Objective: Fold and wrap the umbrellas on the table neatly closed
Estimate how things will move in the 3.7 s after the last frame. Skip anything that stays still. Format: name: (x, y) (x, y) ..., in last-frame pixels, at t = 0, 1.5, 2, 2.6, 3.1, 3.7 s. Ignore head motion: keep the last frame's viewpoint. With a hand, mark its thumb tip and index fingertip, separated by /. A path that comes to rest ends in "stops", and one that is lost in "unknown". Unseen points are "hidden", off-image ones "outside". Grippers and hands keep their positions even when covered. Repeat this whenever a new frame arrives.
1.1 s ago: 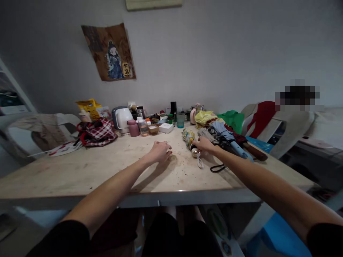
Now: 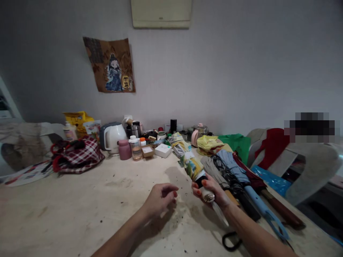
yellow, green and blue patterned umbrella: (190, 162) (176, 167) (176, 168) (182, 166) (191, 165) (191, 158)
left hand: (178, 192)/(178, 191) (174, 173)/(169, 176) (178, 179)/(173, 184) (173, 177)/(168, 180) (170, 173)/(164, 175) (176, 177)/(172, 175)
right hand: (202, 183)/(197, 177) (181, 193)/(183, 183) (184, 195)/(183, 185) (183, 194)/(183, 189) (191, 196)/(186, 190) (194, 180)/(198, 178)

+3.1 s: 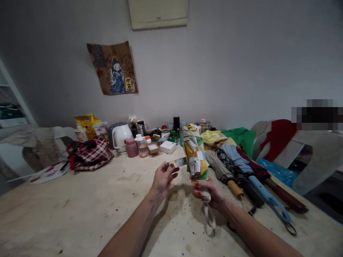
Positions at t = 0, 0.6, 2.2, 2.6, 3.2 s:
yellow, green and blue patterned umbrella: (195, 156) (194, 150) (180, 126) (164, 135) (167, 128)
left hand: (175, 164)/(171, 167) (182, 169)/(178, 168) (172, 137)/(166, 131) (166, 143)/(164, 137) unknown
right hand: (196, 183)/(191, 179) (199, 171)/(203, 169) (209, 158)/(211, 155) (200, 155)/(202, 156) (191, 160)/(193, 160)

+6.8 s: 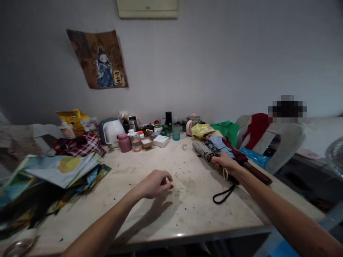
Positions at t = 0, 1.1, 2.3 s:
gray umbrella with wooden handle: (206, 152) (169, 144) hidden
left hand: (171, 186)/(171, 186) (165, 149)/(163, 157) (214, 165)/(210, 172)
right hand: (211, 161)/(213, 161) (178, 166)/(181, 164) unknown

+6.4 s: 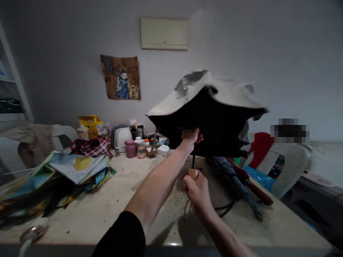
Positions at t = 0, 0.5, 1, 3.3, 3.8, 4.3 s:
gray umbrella with wooden handle: (204, 114) (229, 80) (206, 97) outside (45, 181) (68, 177)
black and gray camouflage umbrella: (221, 173) (221, 173) (221, 173) (221, 173) (218, 168) (210, 163)
left hand: (198, 128)/(200, 132) (206, 124)/(208, 127) (197, 124)/(198, 127) (54, 161)/(30, 177) (77, 194)/(62, 207) (165, 187)/(164, 188)
right hand: (185, 178)/(188, 179) (192, 175)/(197, 179) (187, 184)/(191, 186) (220, 165)/(219, 163) (225, 185)/(227, 186) (214, 177)/(215, 181)

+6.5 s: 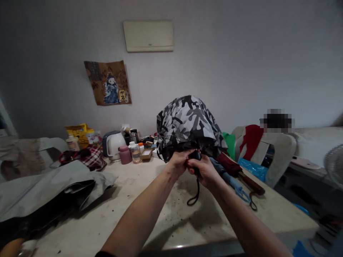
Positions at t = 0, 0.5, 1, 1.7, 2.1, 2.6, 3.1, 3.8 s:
black and gray camouflage umbrella: (189, 127) (219, 113) (208, 112) (208, 113) (191, 117) (192, 117) (186, 100) (181, 44)
left hand: (198, 149)/(195, 148) (208, 146)/(202, 143) (204, 132)/(197, 134) (200, 136)/(195, 135) (195, 138)/(196, 143) (192, 140)/(191, 143) (193, 123)/(190, 125) (197, 73)/(198, 78)
right hand: (189, 162)/(192, 159) (195, 155)/(196, 153) (189, 143)/(189, 142) (188, 145)/(188, 146) (192, 151)/(196, 155) (181, 154)/(185, 156) (183, 141)/(186, 141) (192, 137)/(196, 144)

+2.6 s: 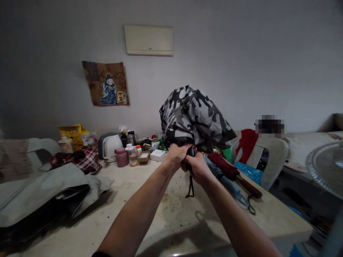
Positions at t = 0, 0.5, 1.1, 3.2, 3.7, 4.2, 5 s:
black and gray camouflage umbrella: (193, 120) (187, 103) (186, 50) (184, 100) (156, 109) (130, 118) (332, 100)
left hand: (193, 143)/(191, 145) (193, 126)/(191, 128) (199, 78)/(200, 82) unknown
right hand: (182, 157)/(185, 158) (183, 143)/(186, 144) (194, 140)/(198, 147) (166, 155)/(170, 162) unknown

